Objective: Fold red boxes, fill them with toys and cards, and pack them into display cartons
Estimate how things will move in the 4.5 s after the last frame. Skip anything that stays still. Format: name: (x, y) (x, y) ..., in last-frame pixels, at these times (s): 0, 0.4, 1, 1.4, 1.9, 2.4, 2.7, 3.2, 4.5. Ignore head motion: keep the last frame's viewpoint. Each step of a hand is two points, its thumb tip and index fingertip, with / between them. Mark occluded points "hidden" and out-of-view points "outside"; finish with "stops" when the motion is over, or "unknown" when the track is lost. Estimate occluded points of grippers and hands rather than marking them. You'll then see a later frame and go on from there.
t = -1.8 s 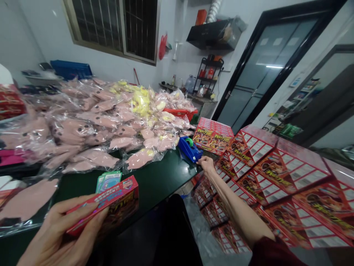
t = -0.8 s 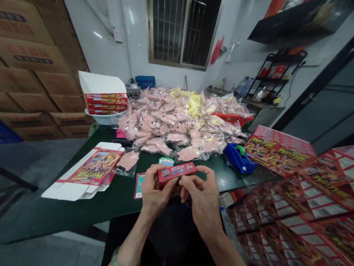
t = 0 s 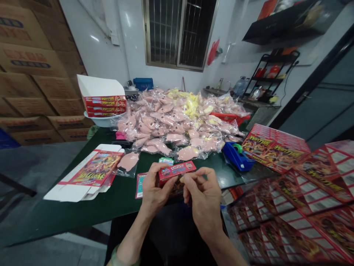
small red toy box: (177, 175) (177, 175) (179, 174) (182, 175) (217, 143) (253, 112) (309, 106) (307, 120) (289, 138)
left hand: (174, 177)/(168, 167) (175, 178)/(171, 168) (175, 176)/(182, 165) (179, 171)/(181, 166) unknown
right hand: (186, 176)/(196, 179) (181, 174)/(191, 176) (180, 176)/(192, 178) (177, 179)/(190, 182) (241, 176)/(237, 174) (298, 146)/(300, 135) (293, 149)/(288, 143) (291, 152)/(289, 144) (288, 148)/(294, 137)

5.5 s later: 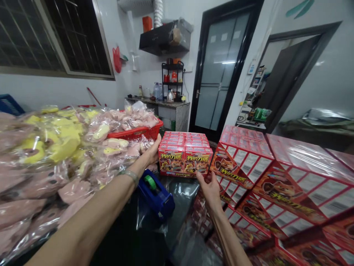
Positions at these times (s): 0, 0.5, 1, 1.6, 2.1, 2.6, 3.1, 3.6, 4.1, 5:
display carton of red boxes: (185, 154) (195, 139) hidden hidden hidden hidden hidden hidden hidden hidden
clear plastic bag: hidden hidden hidden hidden hidden hidden hidden (188, 205) outside hidden
right hand: (198, 172)/(203, 167) (201, 168)/(203, 163) (127, 220)/(140, 178) unknown

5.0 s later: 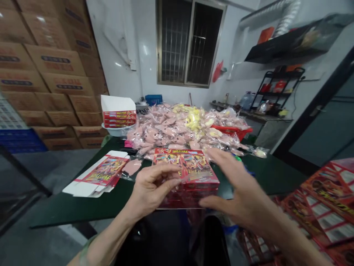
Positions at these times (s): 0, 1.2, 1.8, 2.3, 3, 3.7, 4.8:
clear plastic bag: (188, 196) (149, 179) (143, 178) (144, 177) (152, 188) (152, 190) (151, 192)
left hand: (181, 181)/(180, 172) (149, 168)/(152, 168) (137, 176)/(146, 188) (142, 174)/(149, 184) (149, 186)/(152, 195) (151, 186)/(148, 194) (154, 182)/(148, 196)
right hand: (206, 189)/(210, 152) (153, 172)/(153, 169) (158, 173)/(149, 172) (156, 173)/(145, 170) (160, 175)/(155, 179) (158, 175)/(162, 184) (164, 170)/(163, 177)

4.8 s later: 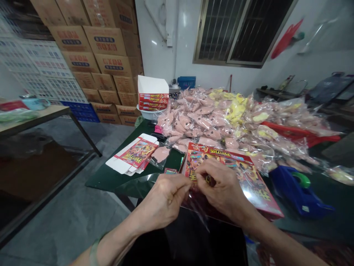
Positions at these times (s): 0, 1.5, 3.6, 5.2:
clear plastic bag: (185, 198) (183, 205) (207, 206) (219, 176)
left hand: (189, 186)/(182, 202) (189, 187)/(195, 195) (187, 161)/(183, 159) (197, 144)/(191, 150)
right hand: (202, 174)/(201, 184) (199, 187)/(203, 195) unknown

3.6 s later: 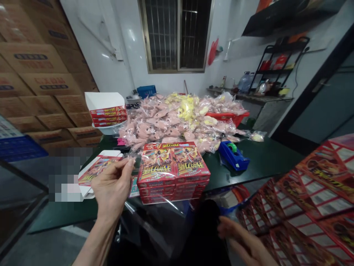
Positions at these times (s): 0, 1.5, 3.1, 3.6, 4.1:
clear plastic bag: (158, 192) (169, 164) (171, 166) (173, 164) (176, 165)
left hand: (133, 162)/(131, 162) (147, 145)/(143, 152) (147, 144)/(143, 152) (146, 146)/(141, 153) (146, 148)/(141, 155)

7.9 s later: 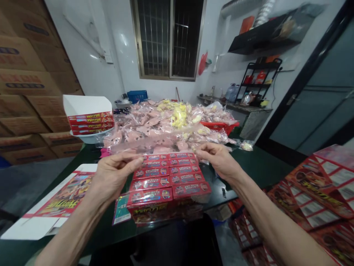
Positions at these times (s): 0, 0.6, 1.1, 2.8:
left hand: (143, 160)/(139, 159) (150, 153)/(148, 156) (150, 154)/(147, 156) unknown
right hand: (196, 151)/(198, 156) (187, 148)/(186, 153) (186, 146)/(191, 155) (184, 141)/(185, 147)

